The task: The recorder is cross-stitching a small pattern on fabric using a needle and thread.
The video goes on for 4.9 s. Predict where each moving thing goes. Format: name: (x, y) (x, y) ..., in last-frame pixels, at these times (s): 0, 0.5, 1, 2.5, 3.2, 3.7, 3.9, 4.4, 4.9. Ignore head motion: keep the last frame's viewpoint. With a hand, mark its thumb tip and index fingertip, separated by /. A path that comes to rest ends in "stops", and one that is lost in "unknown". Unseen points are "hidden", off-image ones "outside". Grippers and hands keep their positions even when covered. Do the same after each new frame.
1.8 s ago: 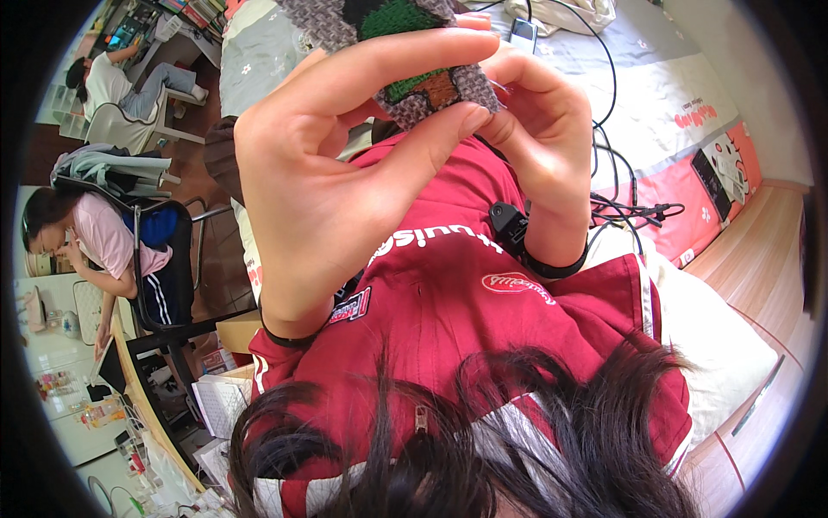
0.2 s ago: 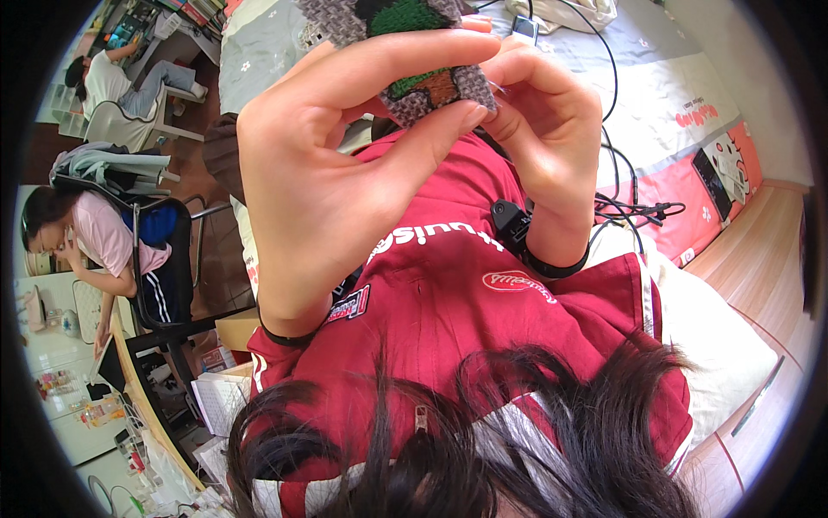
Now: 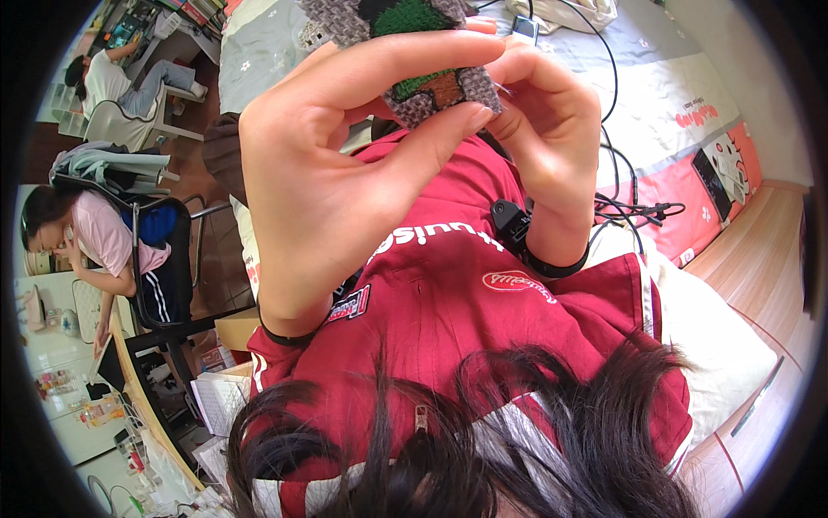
gray fabric with stitched tree: (411, 44) (405, 35) (423, 38) (394, 21) (395, 26) (406, 24) (436, 40) (460, 44) (451, 42)
needle with brown thread: hidden hidden hidden (453, 93) (455, 84) (456, 83) (479, 81) (578, 45) (608, 38)
left hand: (460, 121)/(472, 37) (444, 113)/(455, 47) (442, 107)/(464, 41) (462, 95)/(465, 9) (450, 95)/(452, 11) (453, 94)/(480, 23) (449, 110)/(484, 41) (467, 129)/(502, 59) (467, 129)/(508, 51)
right hand: (468, 103)/(471, 89) (490, 63)/(488, 37) (562, 70)/(552, 58) (492, 112)/(497, 87) (486, 106)/(487, 86) (481, 104)/(479, 89) (503, 100)/(498, 87) (513, 110)/(462, 41) (606, 63)/(602, 42)

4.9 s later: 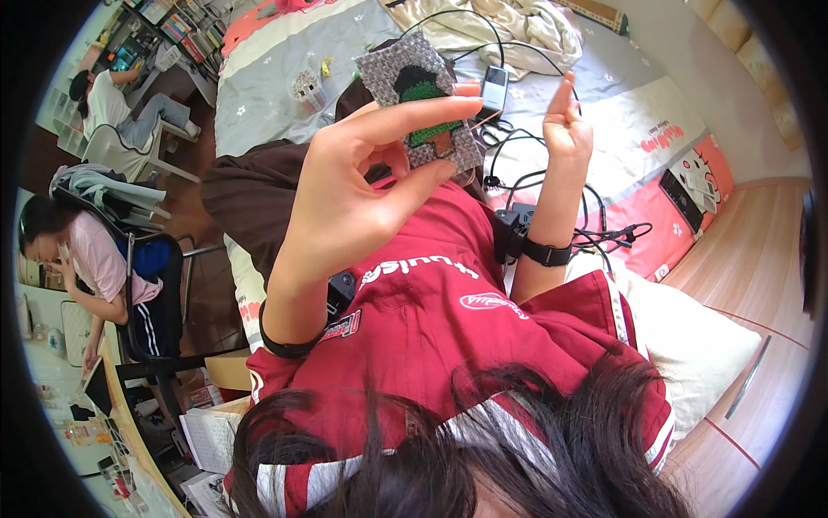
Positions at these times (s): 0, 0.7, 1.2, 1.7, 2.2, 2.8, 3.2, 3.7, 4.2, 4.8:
gray fabric with stitched tree: (420, 104) (409, 100) (397, 103) (400, 104) (400, 102) (398, 105) (403, 107) (399, 105) (402, 106) (406, 105)
needle with brown thread: (568, 78) (491, 94) hidden hidden hidden hidden hidden hidden hidden (477, 141)
right hand: (568, 102)/(562, 82) (509, 80)/(503, 81) (456, 148)/(453, 120) (461, 155)/(451, 140) (460, 154)/(455, 140) (459, 154)/(453, 144) (462, 153)/(456, 143) (457, 154)/(454, 143) (460, 155)/(450, 145) (482, 145)/(494, 130)

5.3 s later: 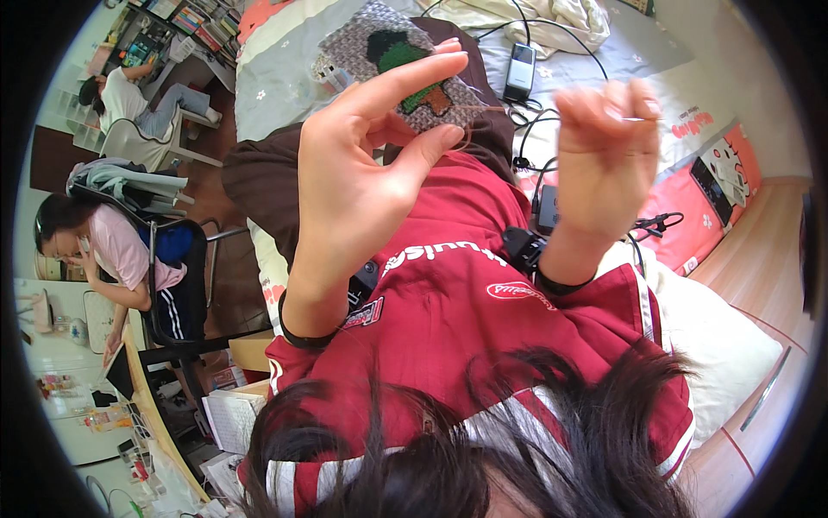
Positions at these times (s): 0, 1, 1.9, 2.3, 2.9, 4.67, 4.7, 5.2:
gray fabric with stitched tree: (404, 70) (363, 60) (386, 69) (419, 82) (439, 82) (418, 82) (419, 81) (406, 75)
needle with brown thread: (633, 120) (760, 185) (446, 114) (480, 141) hidden (584, 67) (585, 66) (489, 104)
left hand: (448, 136)/(453, 60) (422, 108)/(407, 39) (446, 125)/(444, 41) (448, 148)/(464, 71) (469, 165)/(484, 82) (455, 157)/(465, 78) (457, 156)/(466, 76) (452, 139)/(452, 64)
right hand: (651, 128)/(647, 112) (755, 194)/(761, 191) (470, 135)/(476, 123) (526, 114)/(512, 94) (495, 89)/(479, 83) (600, 72)/(599, 77) (600, 71)/(600, 77) (524, 66)/(511, 93)

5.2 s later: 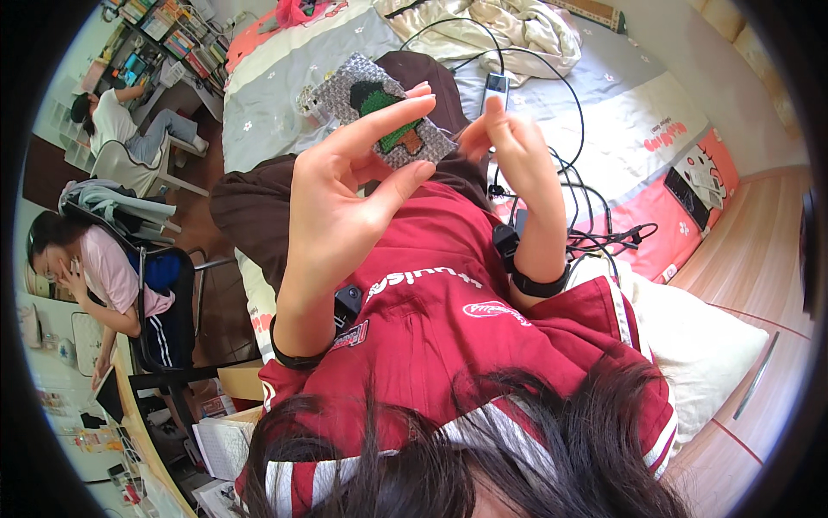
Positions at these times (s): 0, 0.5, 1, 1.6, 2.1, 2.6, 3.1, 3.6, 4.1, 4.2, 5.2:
gray fabric with stitched tree: (384, 114) (401, 118) (395, 111) (401, 119) (397, 119) (407, 123) (402, 124) stops
needle with brown thread: (463, 135) (552, 95) (570, 94) hidden hidden hidden hidden hidden hidden hidden hidden
left hand: (425, 172)/(425, 103) (428, 187)/(437, 110) (429, 170)/(425, 93) (437, 187)/(434, 104) (439, 183)/(427, 97) (439, 192)/(434, 100) unknown
right hand: (495, 97)/(484, 123) (560, 88)/(553, 79) (608, 116)/(597, 91) (458, 159)/(451, 139) (456, 167)/(444, 155) (447, 179)/(453, 161) (448, 178)/(445, 162) unknown

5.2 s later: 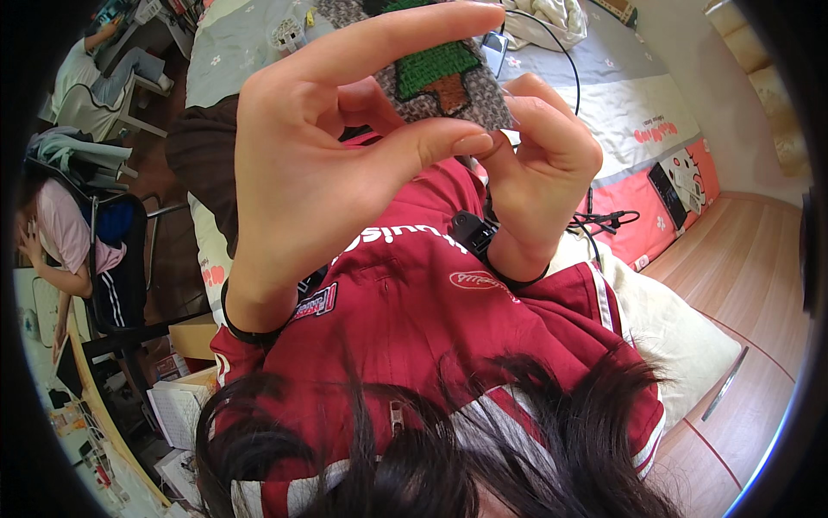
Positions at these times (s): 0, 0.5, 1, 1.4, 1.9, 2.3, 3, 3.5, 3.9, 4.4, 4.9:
right hand: (456, 127)/(461, 106) (455, 127)/(465, 106) (459, 126)/(465, 108) (460, 126)/(467, 106) (470, 123)/(469, 104) (468, 128)/(470, 106) (475, 128)/(467, 105) (471, 130)/(468, 105) (456, 129)/(461, 106) (451, 131)/(458, 110) (460, 133)/(466, 108)

